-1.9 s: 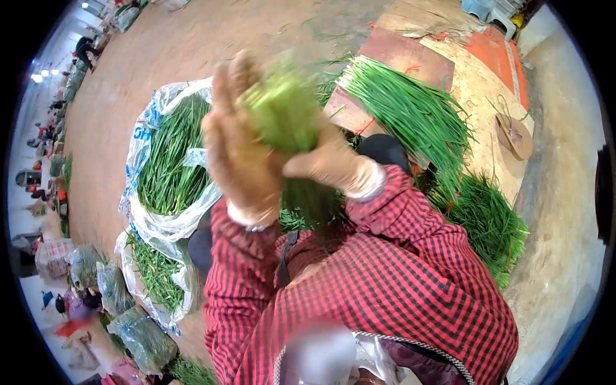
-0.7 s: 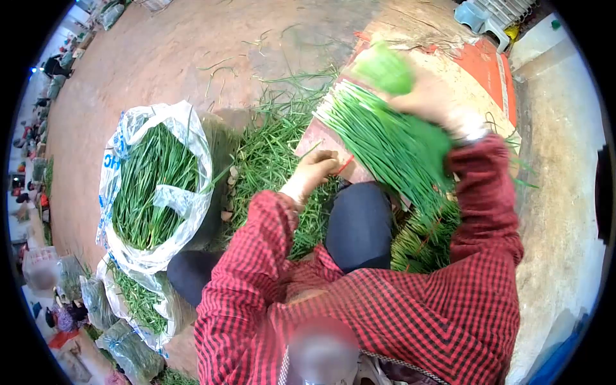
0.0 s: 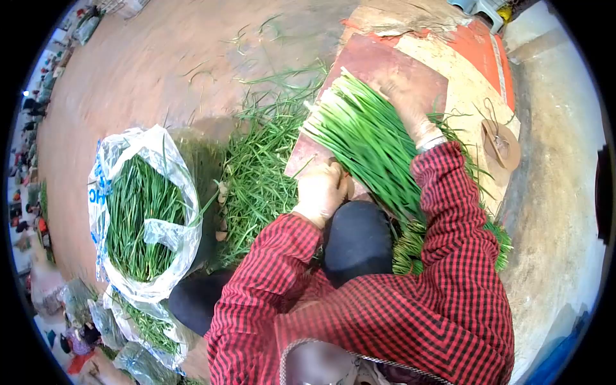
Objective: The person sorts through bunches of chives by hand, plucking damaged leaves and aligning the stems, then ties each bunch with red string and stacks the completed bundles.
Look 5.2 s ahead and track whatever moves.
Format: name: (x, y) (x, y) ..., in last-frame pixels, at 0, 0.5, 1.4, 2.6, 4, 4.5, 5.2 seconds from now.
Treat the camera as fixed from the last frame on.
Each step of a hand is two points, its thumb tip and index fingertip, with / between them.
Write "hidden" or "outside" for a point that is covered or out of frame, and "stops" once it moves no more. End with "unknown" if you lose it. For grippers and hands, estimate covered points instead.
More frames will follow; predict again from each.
bundle of trimmed chives: (371, 140) (371, 140) (374, 150) (391, 167) (400, 142) (426, 144) (382, 101)
red tying string: (339, 169) (332, 168) (348, 163) (359, 161) (366, 152) (365, 143) (364, 130)
left hand: (345, 178)/(336, 173) (339, 167)/(344, 164) (350, 176)/(354, 175) (360, 171)/(361, 173) (335, 143)/(331, 135) (355, 193)/(358, 128) (373, 154)/(349, 109)
right hand: (375, 84)/(378, 81) (379, 92)/(390, 92) (356, 104)/(353, 98) (365, 154)/(357, 148) (377, 141)/(373, 143) (372, 170)/(373, 166) (368, 181)/(373, 134)

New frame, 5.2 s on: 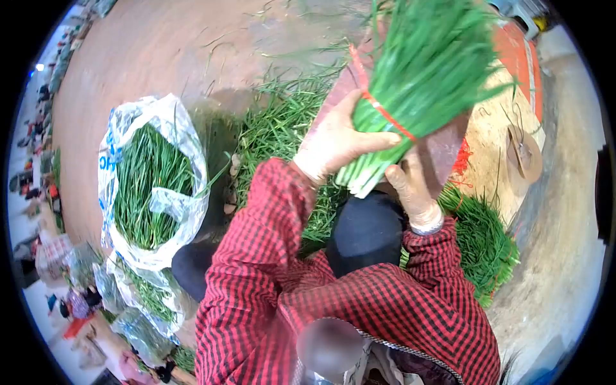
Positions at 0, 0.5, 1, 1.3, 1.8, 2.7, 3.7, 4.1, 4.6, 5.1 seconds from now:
bundle of trimmed chives: (409, 87) (435, 115) (398, 103) (407, 110) (409, 112) (422, 113) (470, 280) (532, 266) (474, 227) (475, 220)
red tying string: (387, 116) (374, 120) (363, 124) (355, 122) (369, 139) hidden (473, 236) (527, 256) (460, 202) hidden
left hand: (394, 143)/(373, 92) (371, 163)/(376, 136) (358, 158)/(329, 112) (362, 166)/(339, 107) (366, 166)/(346, 126) (374, 169)/(361, 137) (405, 274)/(458, 264) (363, 248)/(388, 224) (269, 234)/(273, 212) (266, 237)/(265, 218)
right hand: (384, 171)/(396, 122) (363, 162)/(372, 130) (380, 159)/(375, 153) (374, 135)/(367, 123) (388, 139)/(388, 117) (376, 132)/(374, 153) (473, 274)/(480, 241) (521, 264)/(548, 257) (458, 231)/(468, 213) (452, 178)/(451, 184)

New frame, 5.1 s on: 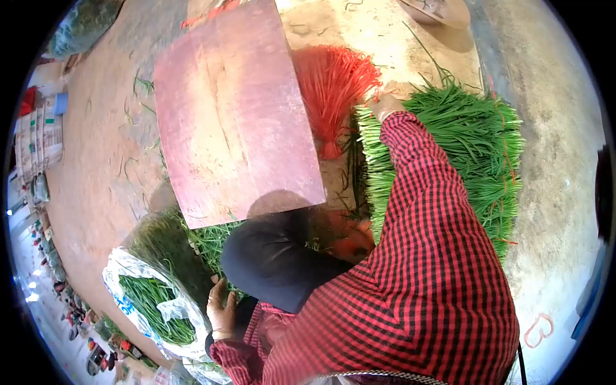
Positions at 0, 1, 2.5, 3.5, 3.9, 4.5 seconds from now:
red tying string: hidden hidden (205, 141) (227, 88) stops
left hand: (233, 294)/(222, 281) (193, 244)/(189, 226) (218, 143)/(247, 121) (187, 221)/(182, 209) (192, 240)/(187, 229) (200, 242)/(197, 230)
right hand: (371, 99)/(378, 104) (358, 104)/(361, 104) (327, 162)/(326, 159) (475, 120)/(477, 123) (466, 123)/(468, 123) (465, 132)/(465, 135)

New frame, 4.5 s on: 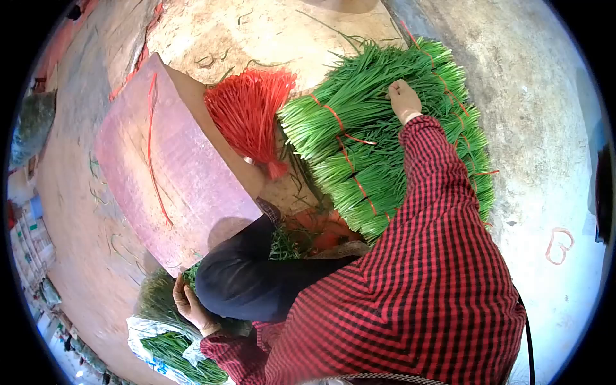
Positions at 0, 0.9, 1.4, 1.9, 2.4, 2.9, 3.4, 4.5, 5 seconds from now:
bundle of trimmed chives: (348, 101) (348, 101) (349, 102) (341, 94) (288, 150) hidden hidden hidden hidden
left hand: (186, 287)/(180, 278) (188, 300)/(181, 292) (197, 311)/(190, 303) (204, 305)/(198, 297) (207, 347)/(196, 343) (248, 379)/(242, 378) (236, 370)/(237, 368) outside outside
right hand: (391, 88)/(393, 89) (410, 75)/(414, 77) (347, 136)/(324, 102) (333, 121)/(316, 87) (242, 122)/(233, 105) (169, 200)/(151, 189) (197, 375)/(189, 380) (209, 377)/(201, 374) (208, 373)/(199, 371)

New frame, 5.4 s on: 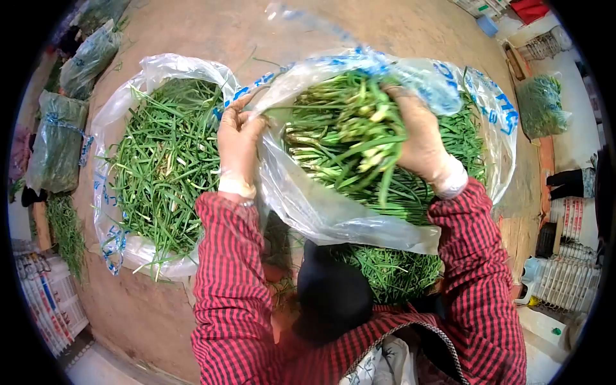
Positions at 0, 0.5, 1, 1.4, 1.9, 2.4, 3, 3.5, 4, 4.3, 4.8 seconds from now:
bunch of loose chives: (371, 130) (401, 122) (406, 123) (507, 137) (549, 270) (467, 325) (451, 303) (447, 301) (461, 277) (444, 306) (435, 328)
left hand: (262, 116)/(249, 96) (371, 111)/(361, 79) (328, 77)/(345, 63) (328, 80)/(327, 69) (532, 299)/(553, 222) (488, 318)/(490, 305) (462, 321)/(467, 327) (474, 348)/(478, 340) (452, 316)/(458, 321) (448, 292)/(457, 298) (430, 344)/(429, 349)
right hand: (377, 131)/(382, 87) (392, 143)/(403, 84) (404, 117)/(400, 88) (568, 175)/(563, 157) (575, 297)/(578, 275) (454, 358)/(502, 307) (457, 320)/(463, 293) (456, 326)/(460, 308) (475, 297)/(478, 280) (448, 327)/(460, 308) (448, 324)/(429, 317)

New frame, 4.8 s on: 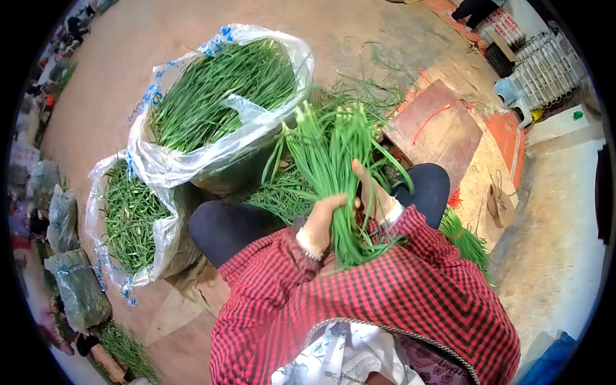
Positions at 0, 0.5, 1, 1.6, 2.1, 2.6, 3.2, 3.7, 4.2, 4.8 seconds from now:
bunch of loose chives: (337, 178) (293, 171) (275, 226) (273, 252) (260, 249) (272, 248) (286, 242) (280, 243) (290, 242) (287, 239)
left hand: (344, 194)/(353, 201) (292, 238)/(294, 223) (283, 290)/(281, 277) (280, 311)/(284, 306) (276, 306)/(280, 299) (281, 308)/(280, 298) (288, 305)/(285, 284) (281, 304)/(280, 289) (285, 301)/(285, 274) (280, 296)/(278, 266)
right hand: (356, 166)/(332, 176) (371, 101)/(336, 99) (325, 142)/(315, 153) (351, 113)/(356, 118) (301, 199)/(287, 165) (328, 176)/(323, 142) (315, 225)/(303, 217) (342, 114)/(341, 108) (295, 199)/(285, 192) (342, 148)/(332, 119)

